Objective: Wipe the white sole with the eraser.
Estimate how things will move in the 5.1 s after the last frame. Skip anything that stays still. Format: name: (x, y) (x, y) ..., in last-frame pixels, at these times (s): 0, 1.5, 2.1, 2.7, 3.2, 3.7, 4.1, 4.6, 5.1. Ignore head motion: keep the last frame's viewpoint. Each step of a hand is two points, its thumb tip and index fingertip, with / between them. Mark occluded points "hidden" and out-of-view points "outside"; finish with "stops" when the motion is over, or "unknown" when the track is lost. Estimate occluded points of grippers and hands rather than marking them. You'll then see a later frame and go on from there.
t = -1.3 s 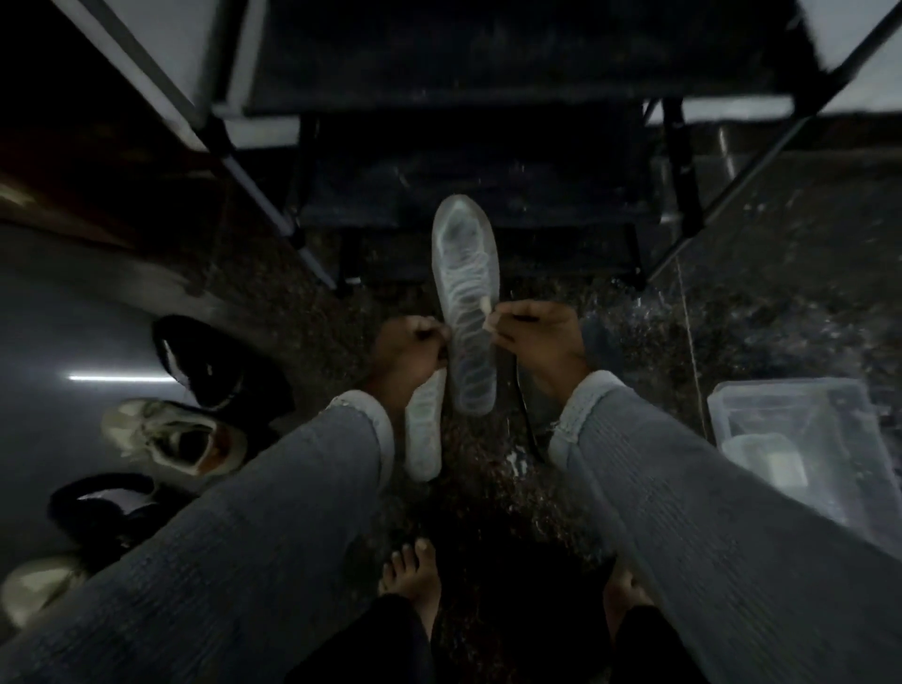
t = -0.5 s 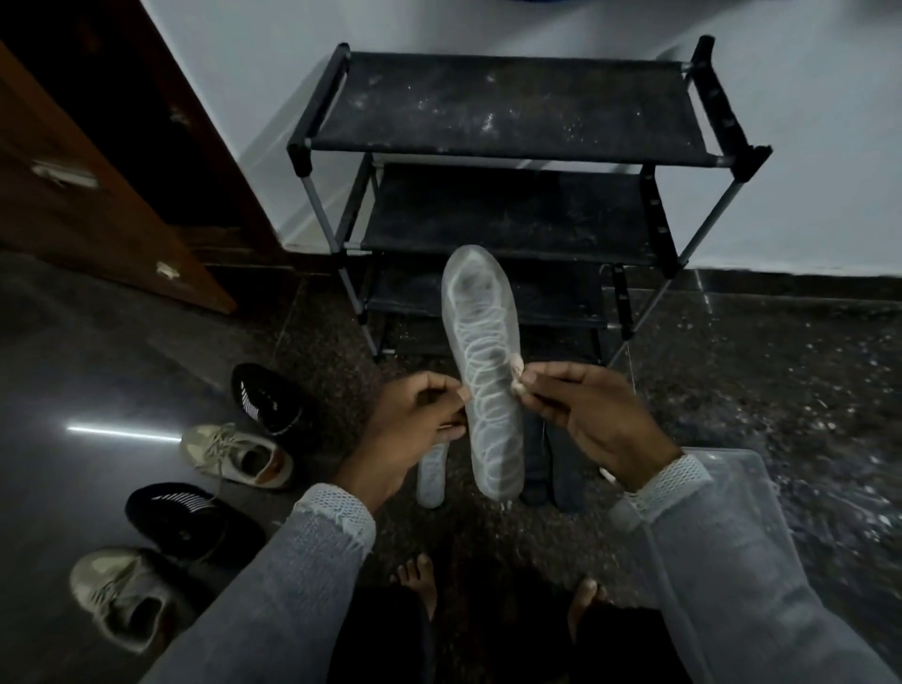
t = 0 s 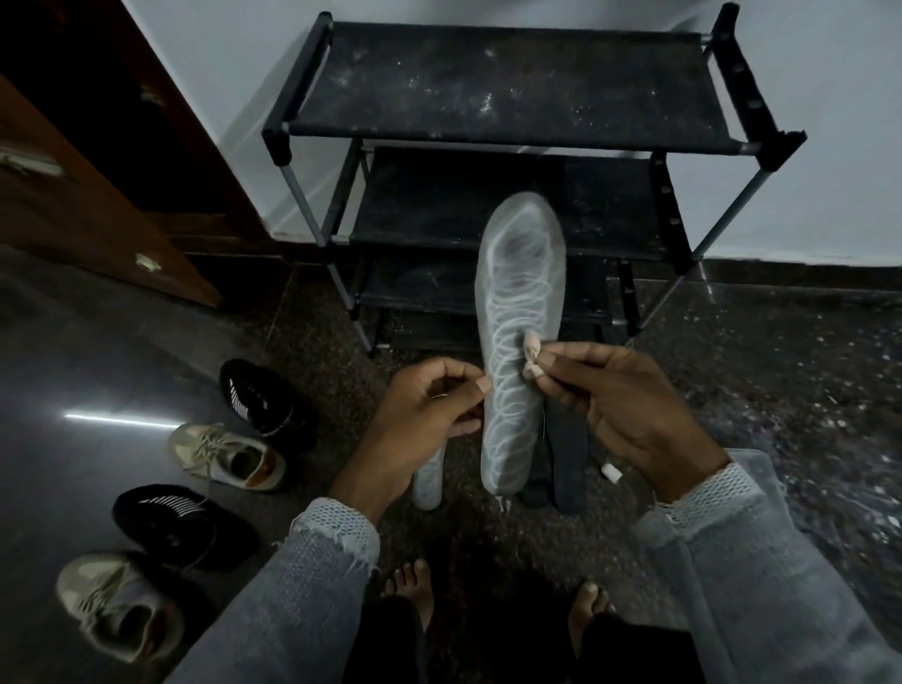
white-grey insole with chalk scribbles: (514, 341) (470, 418) (472, 427) (470, 424) (470, 424) (476, 428) (480, 427) (478, 426) (485, 421)
small white eraser: (531, 353) (457, 334) (458, 319) (456, 329) (456, 330) (475, 309) (491, 299) (472, 304) (524, 280)
left hand: (486, 379)/(491, 382) (444, 313)/(504, 330) (445, 312)/(500, 328) (443, 311)/(500, 323) (446, 312)/(501, 326) (468, 321)/(521, 332) (467, 320)/(518, 326) (465, 315)/(517, 321) (474, 318)/(535, 327)
right hand: (547, 357)/(532, 352) (471, 341)/(466, 339) (472, 327)/(460, 308) (466, 334)/(457, 318) (469, 331)/(460, 319) (486, 317)/(477, 303) (497, 309)/(491, 298) (484, 312)/(477, 301) (530, 292)/(524, 285)

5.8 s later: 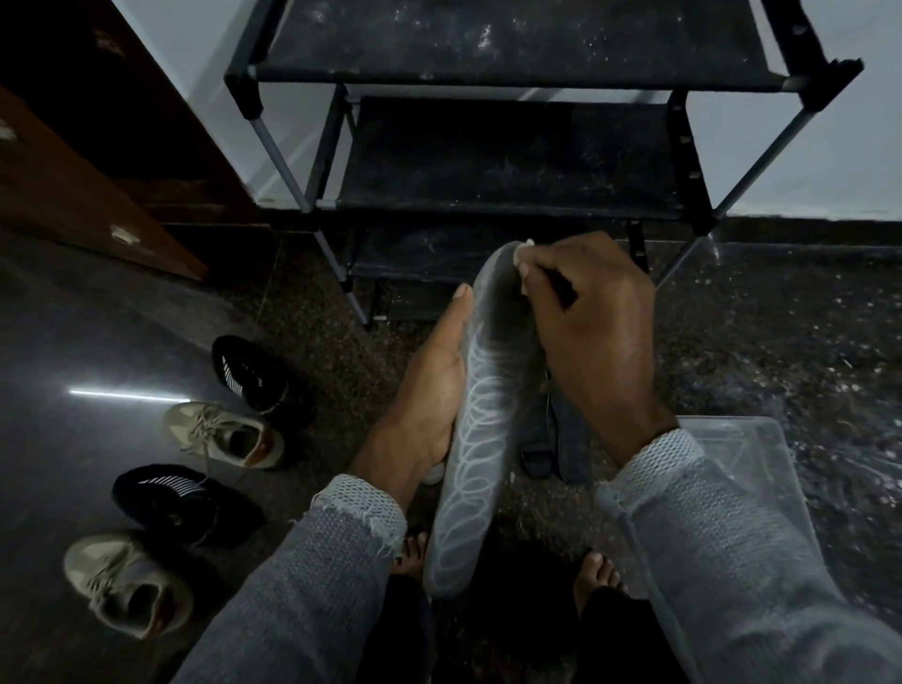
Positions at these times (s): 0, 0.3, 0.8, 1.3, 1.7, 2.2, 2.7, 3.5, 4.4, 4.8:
white-grey insole with chalk scribbles: (489, 410) (489, 411) (488, 406) (493, 410) (489, 411) (477, 402) (478, 399) (468, 394) (477, 403) (474, 411)
small white eraser: (523, 251) (502, 263) (528, 264) (540, 259) (522, 268) (476, 302) (482, 307) (475, 317) (485, 296) (501, 296)
left hand: (474, 297)/(535, 308) (469, 292)/(528, 296) (469, 293)/(522, 300) (481, 294)/(536, 306) (479, 292)/(541, 308) (444, 284)/(519, 300) (445, 285)/(516, 310) (426, 279)/(494, 291) (451, 282)/(512, 301) (450, 284)/(515, 304)
right hand: (534, 260)/(527, 257) (512, 273)/(508, 256) (536, 262)/(539, 247) (560, 260)/(545, 252) (541, 269)/(530, 264) (490, 299)/(488, 301) (492, 301)/(499, 302) (491, 309)/(496, 317) (511, 289)/(512, 302) (522, 293)/(520, 302)

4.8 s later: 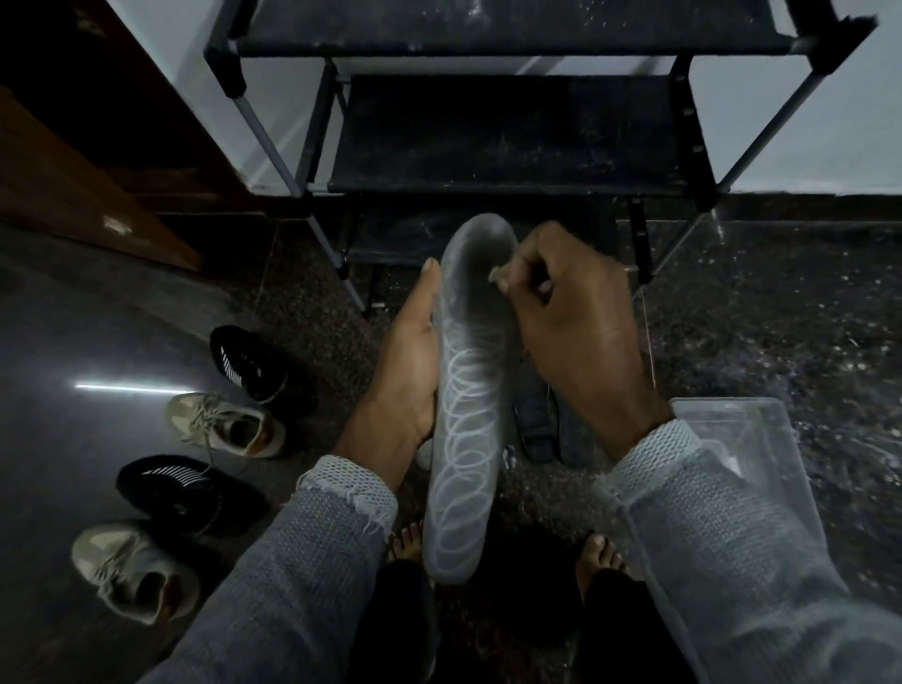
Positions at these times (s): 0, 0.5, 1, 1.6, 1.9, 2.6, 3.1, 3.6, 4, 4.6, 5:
small white eraser: (496, 275) (473, 291) (465, 300) (494, 264) (516, 233) (473, 266) (468, 279) (447, 304) (444, 308) (432, 307) (441, 298)
left hand: (443, 263)/(510, 283) (431, 255)/(501, 273) (428, 255)/(500, 269) (453, 250)/(513, 271) (472, 270)/(534, 284) (449, 265)/(524, 286) (444, 266)/(521, 285) (399, 253)/(485, 271) (411, 253)/(493, 278) (404, 256)/(487, 275) (413, 258)/(494, 271)
right hand: (518, 272)/(515, 280) (501, 292)/(492, 299) (484, 296)/(480, 307) (515, 268)/(511, 277) (542, 241)/(540, 250) (491, 267)/(495, 276) (486, 277)/(490, 286) (470, 305)/(467, 314) (470, 303)/(470, 314) (460, 308)/(462, 319) (470, 297)/(467, 310)

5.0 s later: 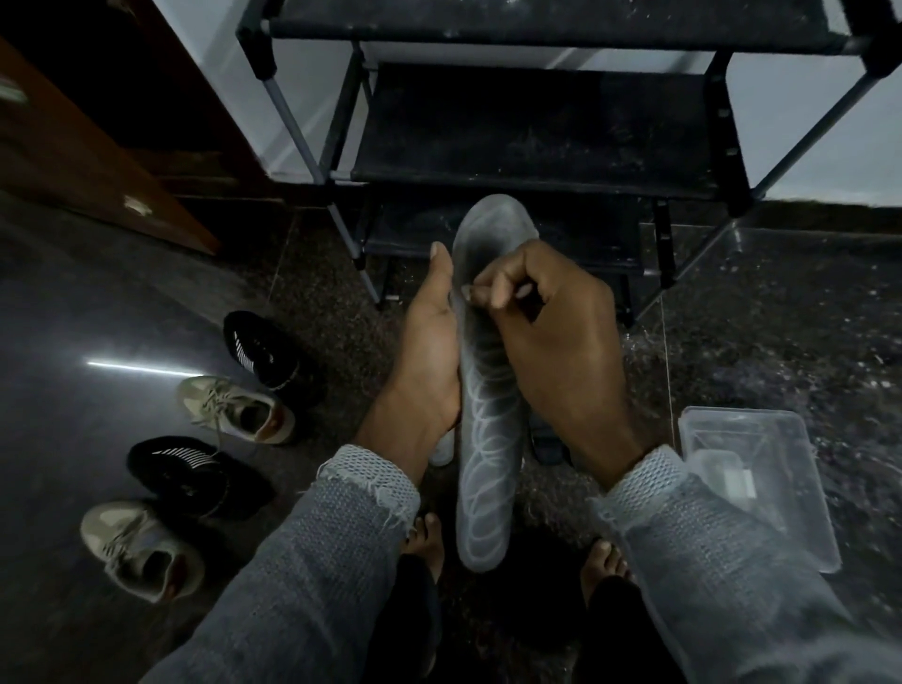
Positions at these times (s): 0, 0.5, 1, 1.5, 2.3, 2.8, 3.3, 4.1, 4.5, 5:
white-grey insole with chalk scribbles: (490, 379) (495, 385) (489, 386) (487, 382) (476, 371) (472, 376) (486, 380) (498, 387) (476, 385) (454, 352)
small white eraser: (468, 293) (471, 288) (463, 291) (458, 305) (473, 321) (455, 336) (481, 318) (525, 245) (486, 306) (476, 343)
left hand: (440, 251)/(521, 268) (450, 258)/(525, 274) (448, 256)/(523, 274) (439, 252)/(516, 262) (424, 245)/(501, 269) (420, 242)/(516, 260) (434, 245)/(516, 264) (465, 256)/(538, 279) (432, 249)/(518, 267) (376, 235)/(470, 237)
right hand: (497, 294)/(495, 306) (493, 287)/(491, 297) (484, 286)/(496, 297) (485, 300)/(488, 312) (504, 322)/(486, 326) (473, 334)/(478, 332) (494, 314)/(512, 318) (568, 256)/(555, 263) (503, 305)/(516, 313) (483, 347)/(497, 330)

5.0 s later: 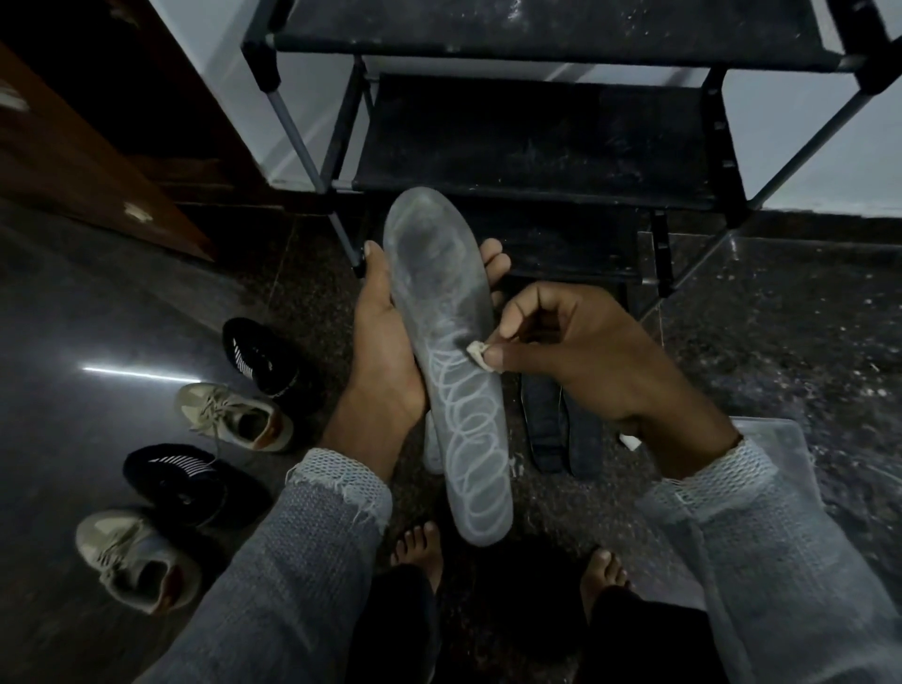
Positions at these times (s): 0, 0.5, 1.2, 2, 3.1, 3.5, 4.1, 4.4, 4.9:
white-grey insole with chalk scribbles: (457, 362) (469, 314) (474, 323) (473, 342) (475, 344) (466, 336) (485, 337) (466, 332) (468, 332)
small white eraser: (479, 354) (500, 311) (473, 313) (456, 365) (451, 323) (450, 346) (492, 291) (465, 344) (464, 342)
left hand: (380, 246)/(472, 248) (407, 250)/(504, 256) (421, 251)/(511, 265) (428, 259)/(509, 274) (428, 261)/(502, 280) (419, 260)/(500, 273) (435, 261)/(515, 279) (415, 257)/(499, 269) (421, 256)/(506, 271)
right hand: (485, 358)/(499, 341) (502, 315)/(535, 310) (485, 306)/(502, 313) (477, 354)/(489, 356) (479, 313)/(485, 331) (479, 330)/(482, 344) (514, 289)/(516, 300) (476, 341)/(496, 338) (475, 338)/(497, 339)

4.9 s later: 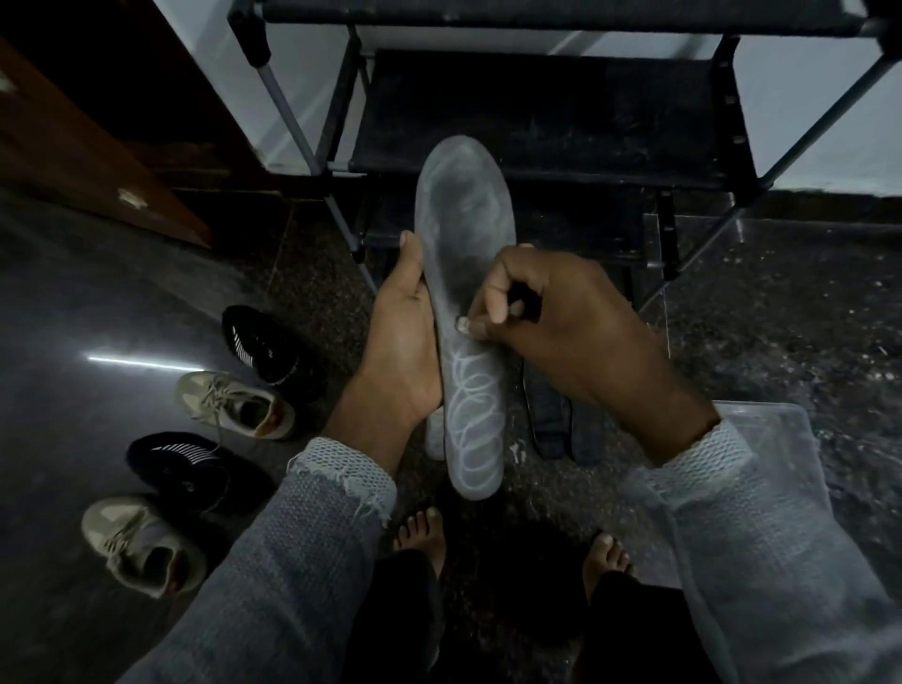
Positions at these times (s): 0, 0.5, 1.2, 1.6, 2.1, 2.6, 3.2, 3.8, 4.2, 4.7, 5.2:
white-grey insole with chalk scribbles: (468, 316) (480, 321) (476, 318) (477, 315) (483, 314) (490, 316) (471, 313) (458, 307) (456, 311) (455, 311) (464, 316)
small white eraser: (464, 326) (466, 284) (464, 283) (477, 279) (481, 266) (506, 257) (479, 304) (464, 331) (442, 339) (443, 352) (446, 326)
left hand: (418, 237)/(507, 252) (425, 238)/(499, 246) (420, 236)/(505, 247) (421, 238)/(514, 250) (428, 236)/(524, 251) (439, 238)/(533, 256) (412, 234)/(513, 247) (401, 233)/(497, 244) (401, 233)/(498, 244) (397, 231)/(489, 244) (411, 231)/(494, 248)
right hand: (475, 322)/(498, 323) (481, 277)/(461, 264) (475, 283)/(464, 275) (482, 279)/(474, 272) (486, 263)/(483, 264) (508, 253)/(502, 255) (481, 302)/(478, 304) (465, 333)/(459, 330) (447, 340)/(435, 335) (454, 345)/(433, 342) (461, 323)/(440, 319)

